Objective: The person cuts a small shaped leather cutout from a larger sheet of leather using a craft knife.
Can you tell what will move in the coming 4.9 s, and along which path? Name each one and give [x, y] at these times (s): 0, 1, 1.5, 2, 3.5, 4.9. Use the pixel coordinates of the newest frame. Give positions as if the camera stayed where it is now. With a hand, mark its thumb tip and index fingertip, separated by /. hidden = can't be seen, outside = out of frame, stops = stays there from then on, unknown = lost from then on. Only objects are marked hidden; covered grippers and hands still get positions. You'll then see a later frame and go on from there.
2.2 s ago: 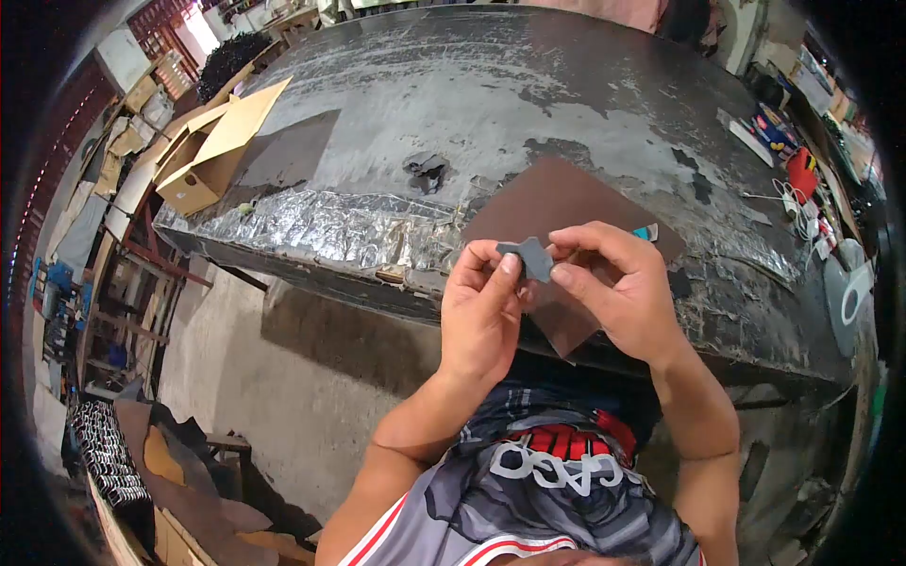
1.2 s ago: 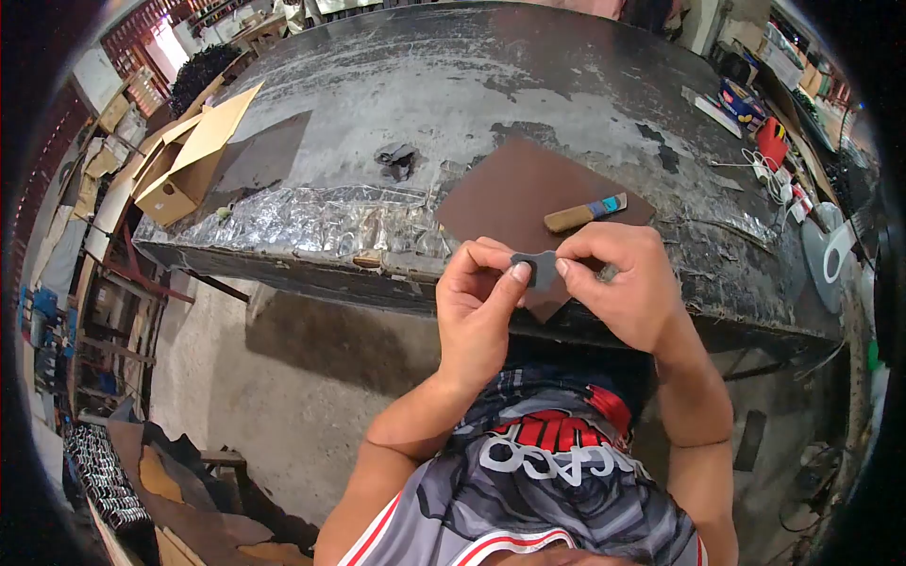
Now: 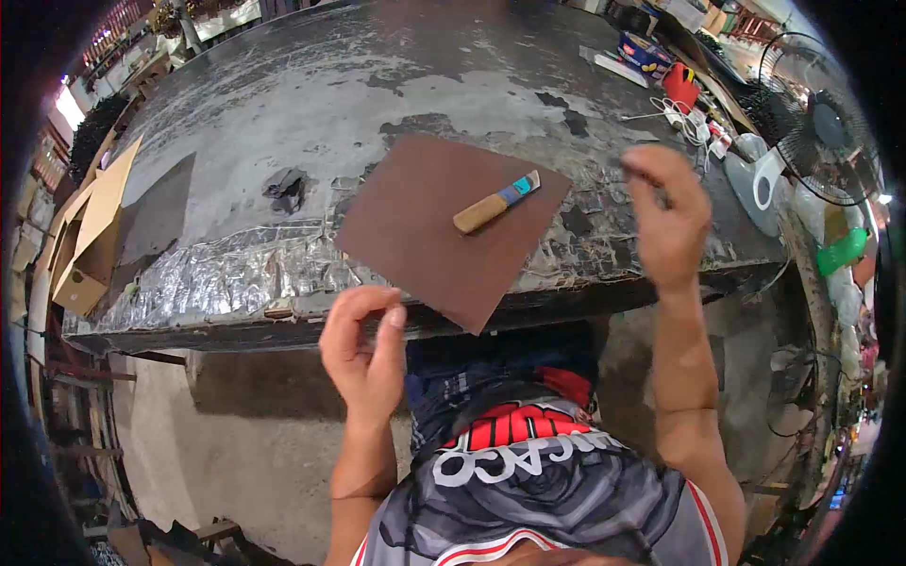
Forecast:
small grey leather cutout: [627, 168] [574, 123] stops
small black leather cutout: [576, 221] [574, 206] [470, 223] [418, 240] [434, 288] [422, 283]
craft knife with wooden handle and blue tape: [497, 204] [497, 204] [493, 210] [488, 217] [501, 253] [475, 265]
left hand: [390, 309]/[393, 300] [399, 263]/[389, 247] [437, 231]/[420, 190] [411, 246]/[404, 225] [412, 286]/[418, 263] [408, 290]/[427, 262]
right hand: [631, 177]/[628, 158] [563, 217]/[566, 197] [458, 197]/[449, 183] [505, 229]/[480, 208] [488, 269]/[484, 233] [465, 279]/[457, 252]

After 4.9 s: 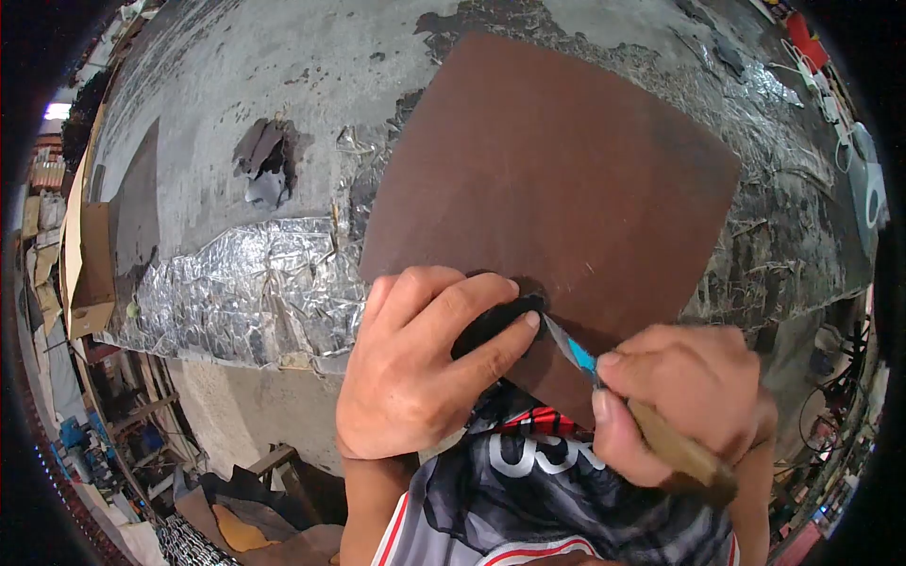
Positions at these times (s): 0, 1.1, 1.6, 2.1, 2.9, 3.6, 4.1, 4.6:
craft knife with wooden handle and blue tape: [623, 396] [625, 395] [651, 374] [641, 381] [611, 409] [622, 403] [609, 407] [603, 410]
left hand: [494, 370]/[528, 323] [482, 367]/[516, 313] [481, 361]/[505, 314] [500, 354]/[504, 317] [502, 369]/[519, 322] [489, 359]/[513, 319] stops
right hand: [598, 405]/[601, 379] [598, 404]/[608, 370] [629, 388]/[630, 353] [601, 407]/[623, 365] [581, 415]/[602, 386] [595, 413]/[604, 388] [572, 419]/[596, 385] [565, 422]/[591, 387]

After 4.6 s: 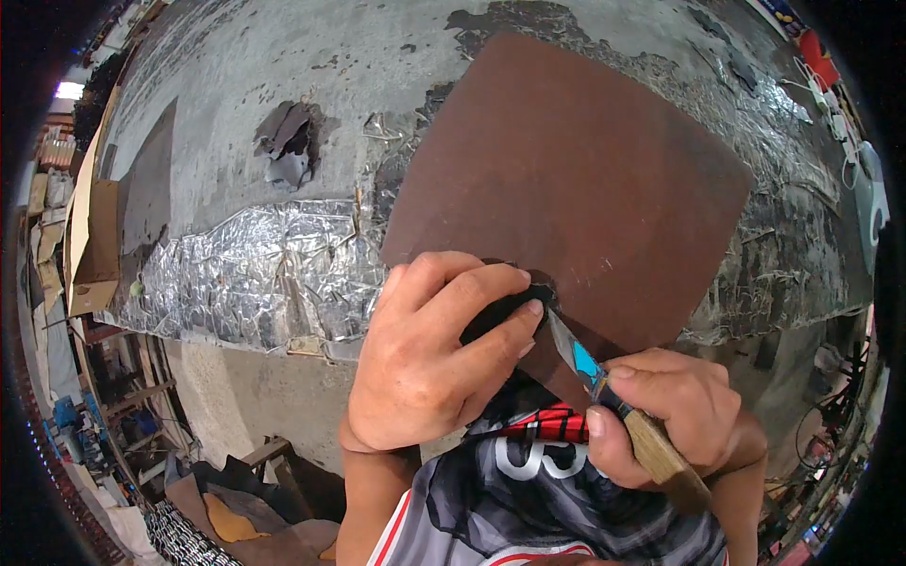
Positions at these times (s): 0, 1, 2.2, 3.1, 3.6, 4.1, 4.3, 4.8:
craft knife with wooden handle and blue tape: [617, 403] [630, 388] [605, 397] [618, 402] [611, 405] [619, 400] [619, 400] [629, 384]
left hand: [505, 351]/[531, 310] [524, 366]/[539, 313] [516, 368]/[536, 314] [496, 358]/[521, 313] [499, 357]/[524, 312] [496, 363]/[523, 314] [497, 360]/[518, 313] [495, 349]/[519, 300]
right hand: [581, 413]/[611, 376] [588, 406]/[618, 355] [570, 386]/[590, 349] [582, 410]/[608, 365] [579, 408]/[599, 366] [589, 410]/[604, 371] [587, 410]/[601, 370] [595, 384]/[588, 356]

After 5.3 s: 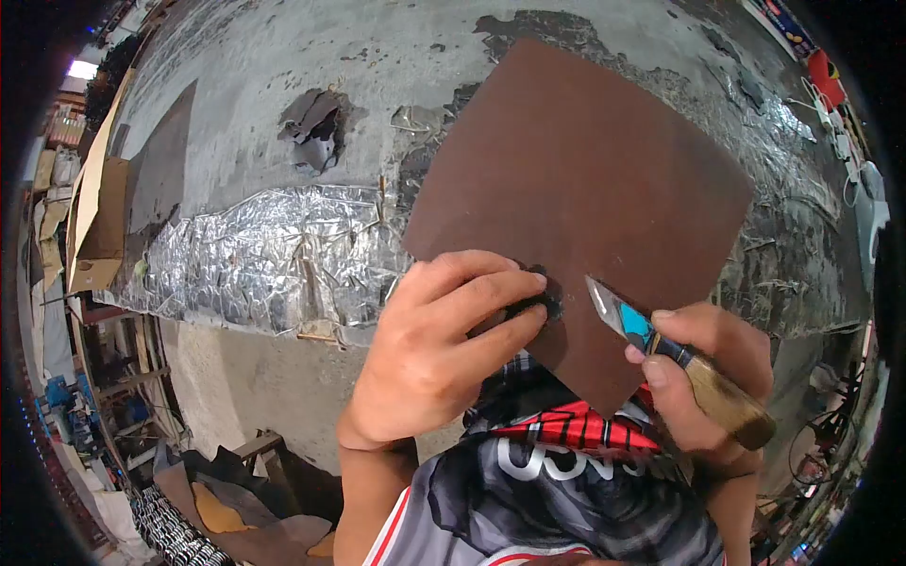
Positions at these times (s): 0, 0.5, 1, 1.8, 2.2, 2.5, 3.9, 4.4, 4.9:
small black leather cutout: [538, 294] [546, 288] [535, 278] [536, 277] [537, 275] [534, 276] [530, 274] [518, 273] [515, 290]
craft knife with wooden handle and blue tape: [674, 354] [677, 347] [660, 332] [643, 349] [641, 344] [650, 339] [633, 345] [655, 322] [660, 373]
left hand: [508, 351]/[526, 316] [510, 339]/[526, 311] [503, 330]/[520, 303] [495, 343]/[522, 306] [482, 341]/[517, 303] [482, 343]/[516, 302] [489, 343]/[512, 301] [481, 340]/[511, 305] [491, 345]/[526, 308]
right hand: [630, 371]/[648, 328] [651, 377]/[647, 335] [637, 358]/[614, 326] [624, 358]/[599, 334] [615, 354]/[596, 329] [631, 352]/[610, 325] [609, 354]/[594, 330] [637, 348]/[620, 316] [619, 385]/[631, 350]

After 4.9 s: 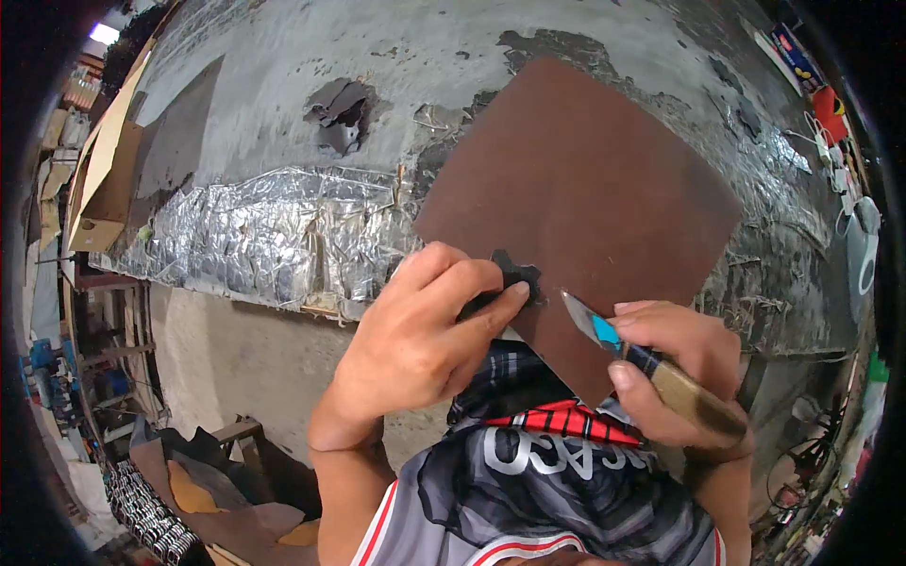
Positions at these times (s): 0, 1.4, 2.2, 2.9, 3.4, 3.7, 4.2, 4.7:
small black leather cutout: [514, 279] [512, 286] [499, 279] [500, 278] [501, 277] [501, 279] [502, 275] [486, 278]
craft knife with wooden handle and blue tape: [644, 361] [617, 327] [630, 341] [603, 348] [595, 348] [605, 325] [600, 361] [612, 336]
left hand: [487, 329]/[523, 295] [482, 327]/[509, 296] [496, 338]/[509, 298] [495, 331]/[509, 296] [491, 328]/[509, 298] [488, 329]/[506, 304] [491, 328]/[510, 299] [480, 313]/[497, 286]
right hand: [605, 372]/[618, 336] [590, 329]/[585, 314] [604, 349]/[610, 316] [578, 358]/[589, 316] [557, 350]/[571, 315] [559, 330]/[578, 297] [558, 365]/[581, 330] [569, 339]/[589, 305]

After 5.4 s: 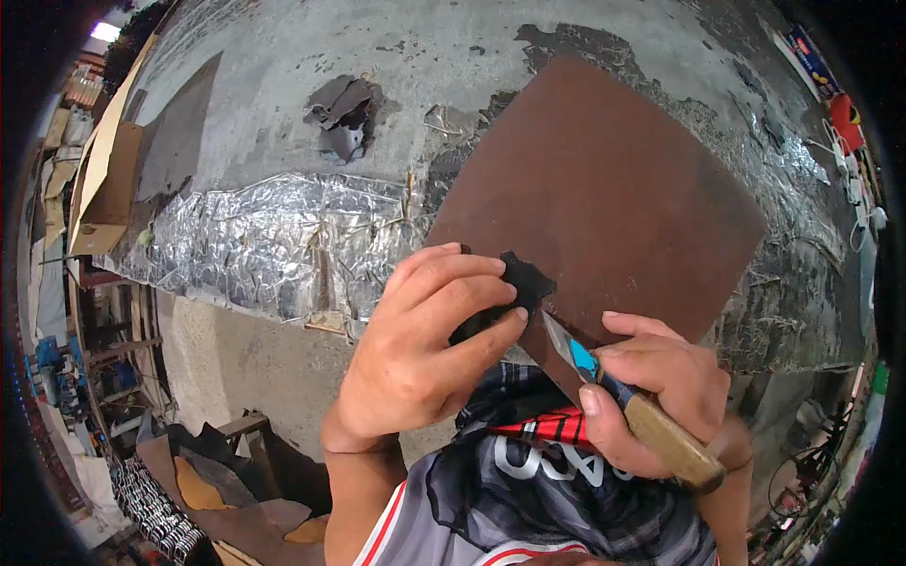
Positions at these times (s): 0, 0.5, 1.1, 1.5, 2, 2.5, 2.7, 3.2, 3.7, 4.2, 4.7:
craft knife with wooden handle and blue tape: [621, 393] [607, 400] [619, 388] [618, 386] [611, 388] [627, 381] [620, 382] [619, 372] [618, 368] [651, 347] [663, 352]
left hand: [494, 347]/[519, 321] [488, 362]/[528, 324] [486, 357]/[526, 323] [485, 358]/[524, 323] [483, 359]/[522, 323] [490, 356]/[524, 321] [490, 356]/[524, 321] [489, 354]/[524, 322] [491, 359]/[524, 322] [499, 349]/[514, 319] [491, 321]/[508, 287]
right hand: [575, 397]/[603, 362] [558, 401]/[586, 367] [591, 388]/[596, 363] [574, 387]/[594, 360] [563, 377]/[584, 356] [581, 383]/[606, 354] [589, 377]/[596, 350] [577, 378]/[592, 344] [577, 362]/[591, 342] [616, 354]/[629, 329] [632, 377]/[635, 337]

